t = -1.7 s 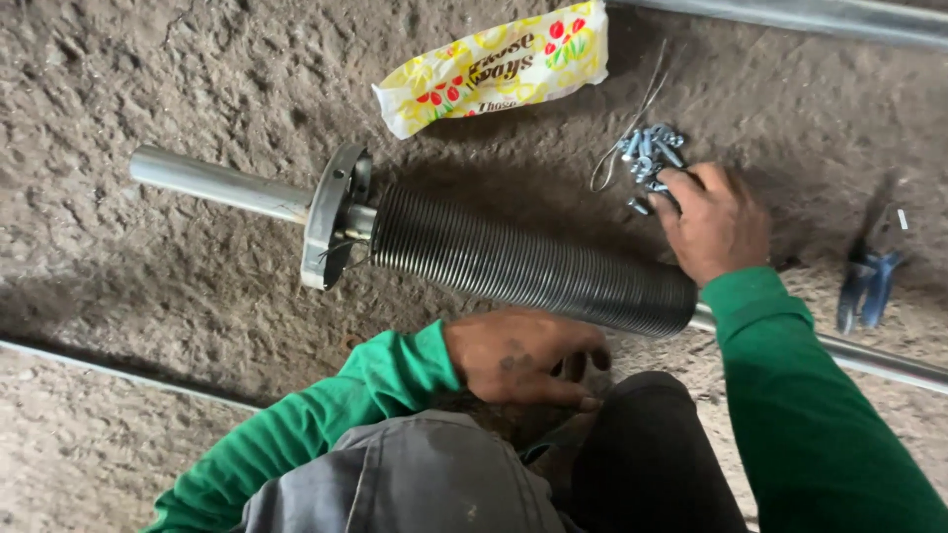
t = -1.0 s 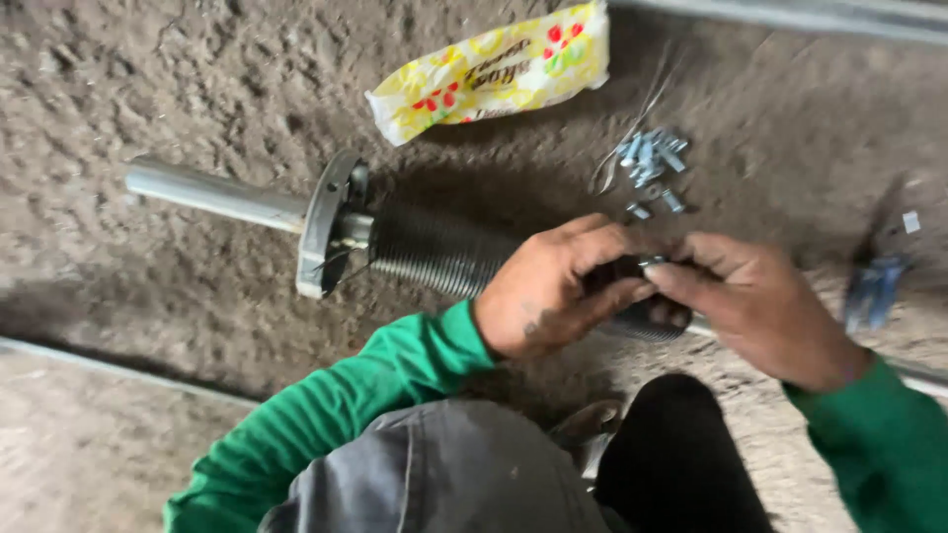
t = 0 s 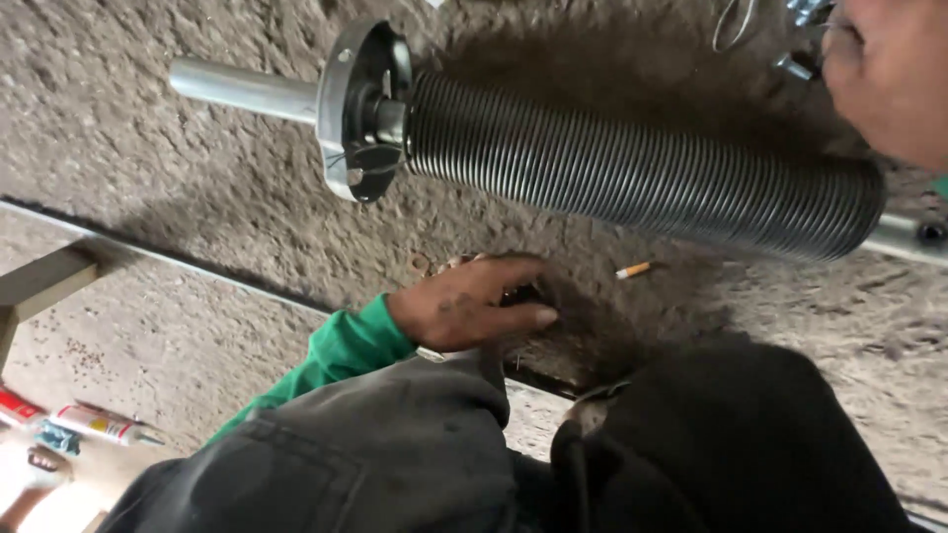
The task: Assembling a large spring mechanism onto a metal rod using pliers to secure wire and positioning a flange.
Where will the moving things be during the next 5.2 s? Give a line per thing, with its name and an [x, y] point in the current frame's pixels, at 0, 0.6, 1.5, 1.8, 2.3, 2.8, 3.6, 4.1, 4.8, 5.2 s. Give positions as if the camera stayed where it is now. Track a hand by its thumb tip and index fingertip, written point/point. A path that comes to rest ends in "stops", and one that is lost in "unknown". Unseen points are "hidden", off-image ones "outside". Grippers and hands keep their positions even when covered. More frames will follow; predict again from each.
round metal flange: [360, 113] [360, 113] [360, 113] [360, 113] [360, 113] [360, 113] [360, 113] [416, 134] stops
silver bolt with washer: hidden [552, 203] [581, 196] [561, 199] [584, 189] [613, 184] [617, 126] [620, 92] stops
left hand: [543, 320]/[555, 302] [516, 216]/[524, 229] [500, 226]/[512, 227] [486, 215]/[512, 231] [501, 221]/[510, 198] [505, 216]/[514, 194] [397, 242]/[349, 174] [413, 217]/[391, 191] [430, 221]/[410, 197] [431, 220]/[408, 199]
right hand: [833, 49]/[833, 45] [543, 254]/[552, 224] [532, 288]/[519, 211] [525, 279]/[527, 240] [532, 257]/[537, 226] [558, 224]/[560, 183] [563, 124]/[572, 92] [480, 176]/[475, 163] [470, 163]/[477, 140] [463, 155]/[473, 144]

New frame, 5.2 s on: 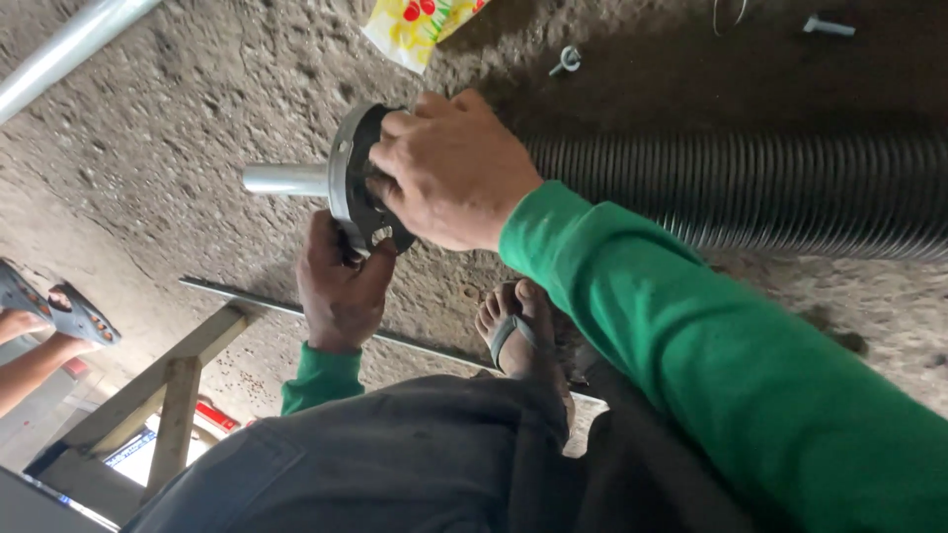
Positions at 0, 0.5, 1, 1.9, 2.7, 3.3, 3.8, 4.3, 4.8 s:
round metal flange: [360, 178] [361, 186] [360, 189] [367, 190] [375, 190] stops
left hand: [387, 248]/[360, 234] [394, 247]/[363, 226] [398, 247]/[343, 197] [395, 241]/[334, 187] [392, 243]/[331, 191] [386, 249]/[326, 193] [376, 247]/[314, 196] [368, 258]/[297, 210] [375, 253]/[301, 205]
right hand: [386, 187]/[399, 171] [383, 203]/[400, 202] [368, 211]/[403, 205] [361, 217]/[392, 211] [380, 215]/[383, 198] [356, 206]/[362, 207] [374, 197]/[391, 195] [371, 195]/[398, 193] [375, 206]/[398, 200]

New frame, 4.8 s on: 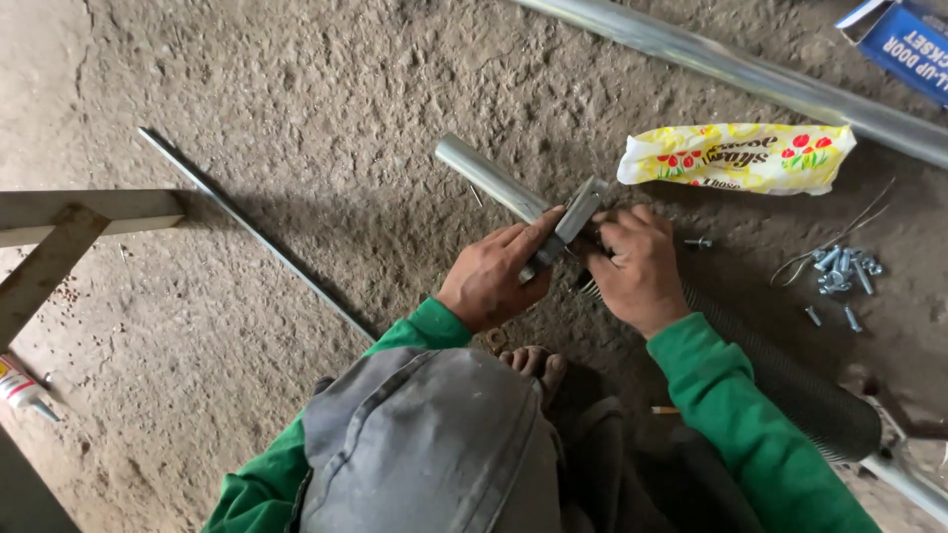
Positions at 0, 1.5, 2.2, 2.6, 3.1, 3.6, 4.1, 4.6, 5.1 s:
round metal flange: [567, 231] [557, 202] [555, 208] [557, 210] [562, 221] [567, 220] [549, 220] [551, 214] [553, 213]
left hand: [545, 268]/[558, 206] [558, 252]/[558, 193] [548, 245]/[551, 193] [557, 203]/[558, 200] [549, 201]/[556, 202] [574, 189]/[565, 205] [545, 184]/[540, 209] [554, 186]/[544, 207] [559, 181]/[550, 201]
right hand: [574, 242]/[594, 252] [588, 230]/[586, 230] [580, 229]/[574, 225] [571, 228]/[582, 225] [604, 239]/[614, 237] [603, 218]/[606, 234] [606, 229]/[600, 227] [610, 221]/[604, 233] [607, 212]/[603, 213]

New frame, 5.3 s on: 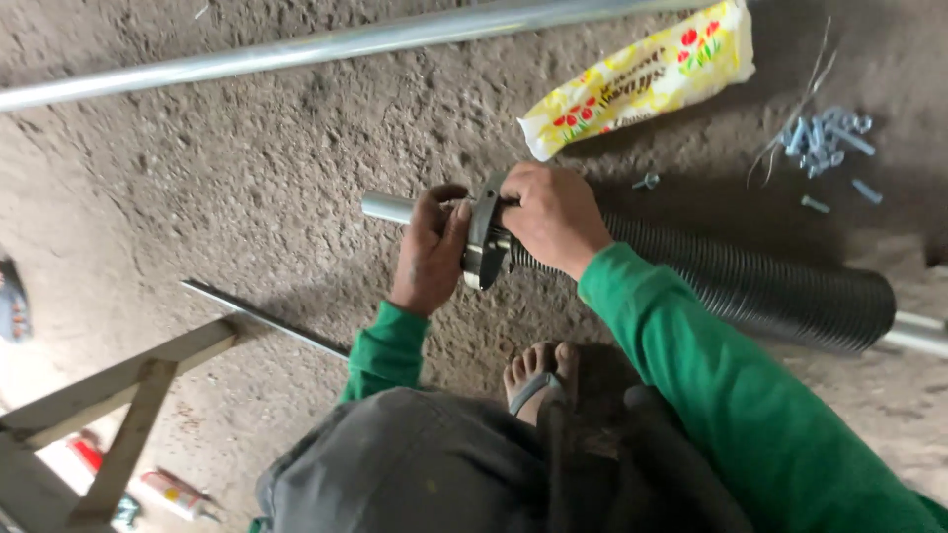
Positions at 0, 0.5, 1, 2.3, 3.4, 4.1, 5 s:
large black coil spring: [704, 274] [646, 267] [664, 272] [641, 301] [652, 300] [642, 306] [676, 282]
round metal flange: [484, 232] [479, 236] [479, 236] [477, 260] [473, 266] [463, 265] [508, 246]
steel axle tube: [391, 209] [376, 206] [380, 210] [417, 227] stops
left hand: [463, 201]/[465, 195] [447, 199]/[450, 213] [438, 220]/[444, 223] [403, 260]/[421, 269] [433, 289]/[439, 302] [451, 277]/[455, 276] [599, 113]/[597, 118]
right hand: [507, 204]/[513, 211] [531, 277]/[552, 200] [518, 270]/[552, 183] [524, 301]/[524, 232] [527, 323]/[543, 235] [540, 305]/[549, 243] outside

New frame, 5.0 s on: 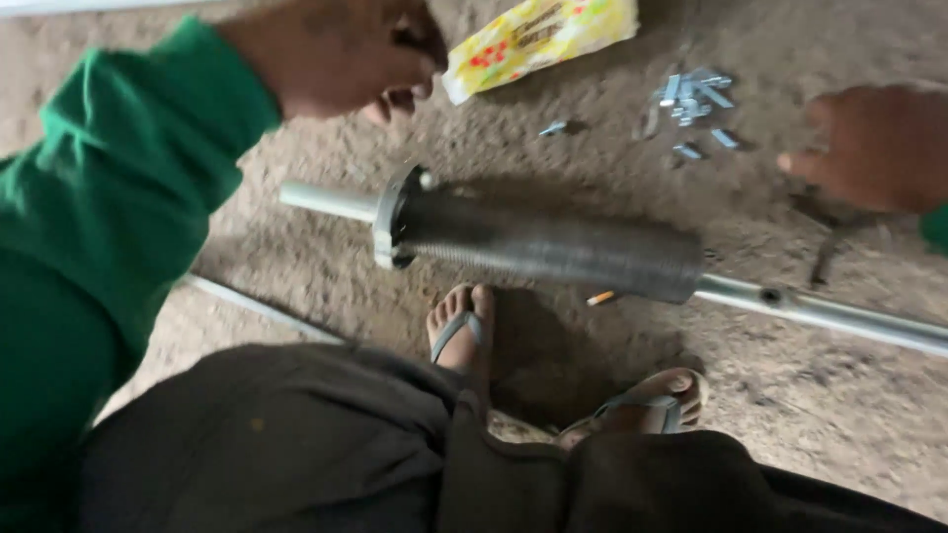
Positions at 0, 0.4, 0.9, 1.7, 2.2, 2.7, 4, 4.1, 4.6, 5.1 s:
large black coil spring: [548, 243] [548, 243] [548, 243] [530, 241] [554, 235] [564, 226] [565, 233] [563, 235] [564, 229] [557, 230]
round metal flange: [397, 216] [397, 216] [397, 216] [393, 191] [393, 180] [392, 179] [397, 197] [397, 202] [401, 185] [386, 181]
left hand: [424, 71]/[430, 78] [371, 111]/[375, 102] [390, 122]/[387, 120] [390, 220]/[382, 159] [403, 198]/[395, 168] [392, 201]/[390, 179] [416, 163]/[392, 156] [414, 161]/[388, 165] [412, 168]/[378, 158] [408, 266]/[395, 279]
right hand: [795, 160]/[826, 128] [589, 132]/[598, 111] [555, 131]/[560, 126] [449, 177]/[451, 170] [448, 231]/[436, 166] [451, 234]/[450, 147] [456, 225]/[443, 165] [453, 227]/[440, 166] stops

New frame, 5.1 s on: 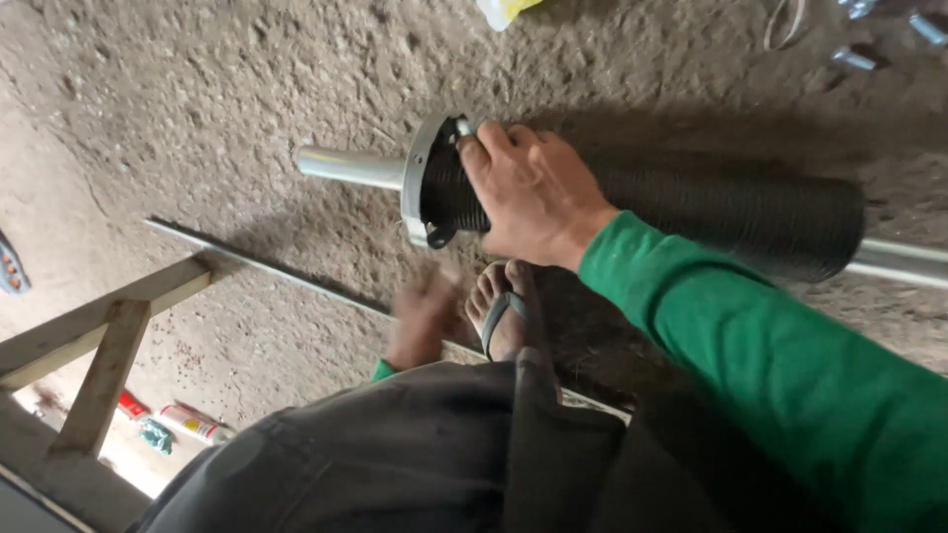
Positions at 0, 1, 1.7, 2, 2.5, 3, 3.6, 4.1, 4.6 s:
large black coil spring: [644, 204] [571, 219] [580, 221] [581, 225] [582, 220] [587, 225] [594, 213] [597, 211] [586, 217]
left hand: [463, 276]/[453, 286] [450, 197]/[491, 195] [453, 201]/[488, 203] [454, 206]/[489, 201] [456, 205]/[488, 197] [460, 206]/[489, 203] [466, 202]/[497, 201] stops
right hand: [501, 221]/[476, 150] [469, 148]/[458, 126] [463, 158]/[448, 135] [464, 158]/[450, 132] [457, 143]/[446, 122] [472, 147]/[442, 100] [479, 138]/[448, 106] [475, 129]/[464, 108] [471, 137]/[464, 121]

